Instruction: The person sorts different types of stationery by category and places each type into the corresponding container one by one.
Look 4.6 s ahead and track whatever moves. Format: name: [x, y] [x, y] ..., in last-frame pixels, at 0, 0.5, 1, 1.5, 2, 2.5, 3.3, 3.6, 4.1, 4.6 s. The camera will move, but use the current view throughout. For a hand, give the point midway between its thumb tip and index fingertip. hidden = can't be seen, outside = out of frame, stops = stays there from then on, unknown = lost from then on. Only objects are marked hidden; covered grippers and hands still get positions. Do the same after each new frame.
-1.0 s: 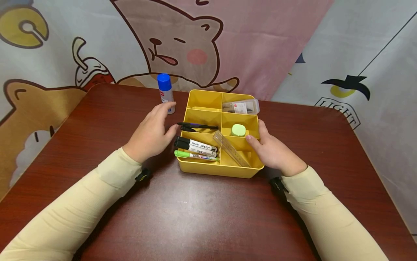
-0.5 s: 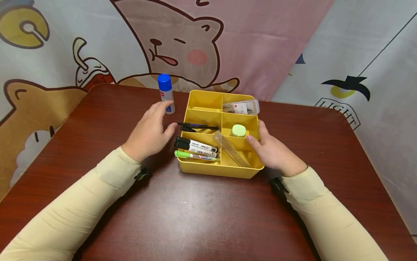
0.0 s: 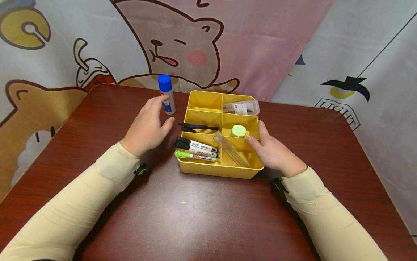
glue bottle with blue cap: [167, 94] [167, 94] [167, 94] [167, 95] [167, 95] [167, 95] [167, 87] [169, 82] [180, 79] [192, 83]
left hand: [172, 107] [162, 91] [165, 84] [167, 85] [168, 85] [169, 86] [169, 79] [171, 74] [183, 72] [195, 77]

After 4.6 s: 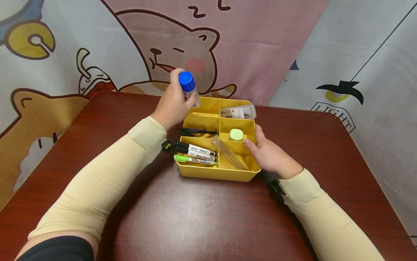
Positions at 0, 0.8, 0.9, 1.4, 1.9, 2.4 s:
glue bottle with blue cap: [190, 89] [197, 99] [197, 99] [200, 101] [203, 103] hidden
left hand: [193, 83] [200, 93] [201, 94] [203, 96] [207, 100] unknown

